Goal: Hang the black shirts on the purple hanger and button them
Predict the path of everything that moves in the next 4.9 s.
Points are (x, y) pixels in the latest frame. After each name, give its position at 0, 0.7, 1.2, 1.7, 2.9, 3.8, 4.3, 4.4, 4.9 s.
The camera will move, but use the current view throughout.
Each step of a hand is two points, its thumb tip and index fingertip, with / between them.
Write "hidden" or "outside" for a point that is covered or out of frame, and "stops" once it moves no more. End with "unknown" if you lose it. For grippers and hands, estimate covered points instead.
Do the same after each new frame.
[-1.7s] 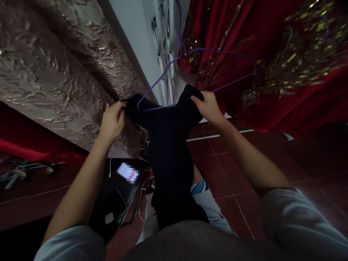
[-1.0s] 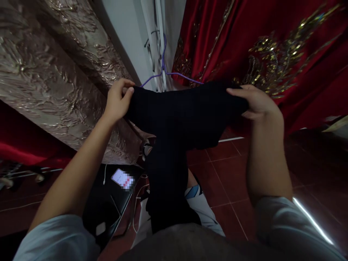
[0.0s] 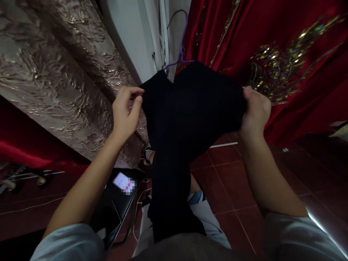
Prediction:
black shirt: (174, 138) (168, 172) (165, 131) (170, 149) (170, 143) (168, 145) (170, 151) (171, 151) (168, 177)
purple wire hanger: (182, 65) (144, 140) (150, 64) (157, 88) stops
left hand: (142, 97)/(143, 92) (124, 150)/(131, 150) (147, 129)/(152, 115) (164, 145)/(160, 146) (174, 159)/(169, 153) (168, 103)/(165, 101) unknown
right hand: (251, 86)/(239, 97) (188, 135)/(185, 129) (217, 64)/(211, 76) (215, 115)/(222, 107) (172, 158)/(173, 165) (169, 100)/(170, 111) (157, 136)/(163, 141) (162, 136)/(167, 142) (160, 137)/(161, 133)

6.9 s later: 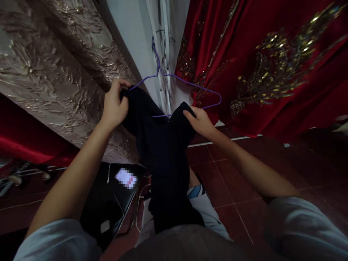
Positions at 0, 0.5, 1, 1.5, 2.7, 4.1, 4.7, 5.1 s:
black shirt: (167, 156) (172, 142) (171, 139) (172, 136) (167, 133) (170, 138) (167, 138) (170, 137)
purple wire hanger: (164, 86) (164, 86) (161, 75) (142, 77) (179, 65) (170, 81) stops
left hand: (127, 97)/(133, 91) (130, 84)/(129, 80) (134, 87)/(136, 91) (134, 88)/(135, 88) (132, 120)/(139, 119) (174, 155)/(173, 159) (171, 154)/(174, 153) (173, 153)/(177, 151)

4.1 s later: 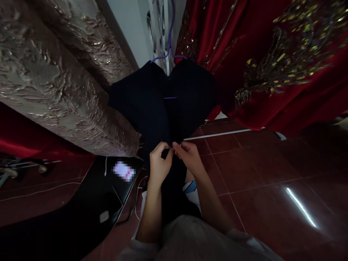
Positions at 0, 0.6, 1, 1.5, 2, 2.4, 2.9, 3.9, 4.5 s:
black shirt: (167, 130) (164, 131) (167, 129) (167, 129) (163, 129) (167, 131) (169, 135) (169, 155) (168, 165)
left hand: (172, 148)/(171, 153) (169, 147)/(172, 146) (171, 147)/(175, 144) (170, 146)/(173, 144) (171, 145)/(174, 145) (174, 146)/(177, 149) (173, 108)/(176, 97) (147, 115)/(146, 119) (168, 118)/(179, 121)
right hand: (172, 144)/(177, 155) (174, 143)/(173, 151) (174, 146)/(176, 148) (175, 145)/(174, 149) (174, 81)/(174, 83) (176, 73)/(177, 79) (180, 61)/(184, 77) (182, 135)/(186, 136) (172, 113)/(171, 116)

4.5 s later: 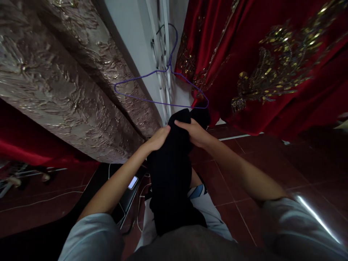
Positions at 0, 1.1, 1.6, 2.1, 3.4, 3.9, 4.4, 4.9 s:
black shirt: (171, 170) (170, 155) (174, 143) (175, 139) (168, 160) (167, 142) (169, 143) (169, 137)
purple wire hanger: (166, 80) (166, 80) (166, 80) (168, 72) (136, 113) (157, 77) (159, 81) (159, 81)
left hand: (170, 126)/(180, 128) (148, 98)/(150, 91) (137, 83)/(132, 83) (149, 80)/(145, 79) (128, 107)/(128, 102) (156, 134)/(158, 126) (155, 138)/(158, 132) (169, 146)/(166, 140)
right hand: (174, 121)/(173, 123) (185, 112)/(186, 117) unknown

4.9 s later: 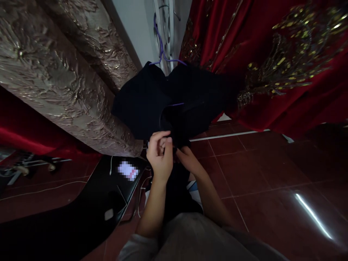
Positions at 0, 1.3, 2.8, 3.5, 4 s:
black shirt: (171, 130) (168, 132) (169, 167) (169, 152) (166, 147)
left hand: (171, 139)/(168, 133) (172, 144)/(173, 145) (170, 114)/(170, 115) (146, 132)/(146, 129) (120, 115)/(121, 118)
right hand: (171, 149)/(173, 160) (168, 94)/(166, 105) (162, 127)/(165, 117) (167, 103)/(170, 101) (188, 99)/(190, 105)

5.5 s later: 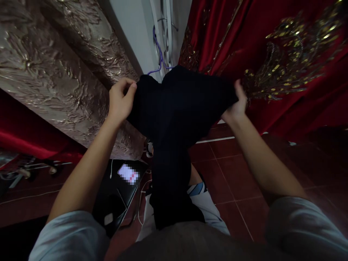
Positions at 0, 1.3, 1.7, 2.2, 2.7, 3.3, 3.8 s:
black shirt: (173, 134) (175, 167) (165, 160) (168, 130) (174, 139) (174, 134) (172, 130)
purple wire hanger: (162, 70) (167, 151) (165, 119) (170, 65) (173, 73) stops
left hand: (138, 81)/(137, 86) (176, 131)/(170, 129) (153, 113)/(154, 105) (153, 132)/(163, 119) (172, 134)/(177, 131) (173, 151)/(174, 148) (172, 145)/(164, 144)
right hand: (244, 78)/(211, 83) (177, 130)/(174, 112) (192, 125)/(192, 108) (198, 94)/(207, 63) (186, 122)/(193, 109) (177, 147)/(180, 157) (173, 128)/(170, 134)

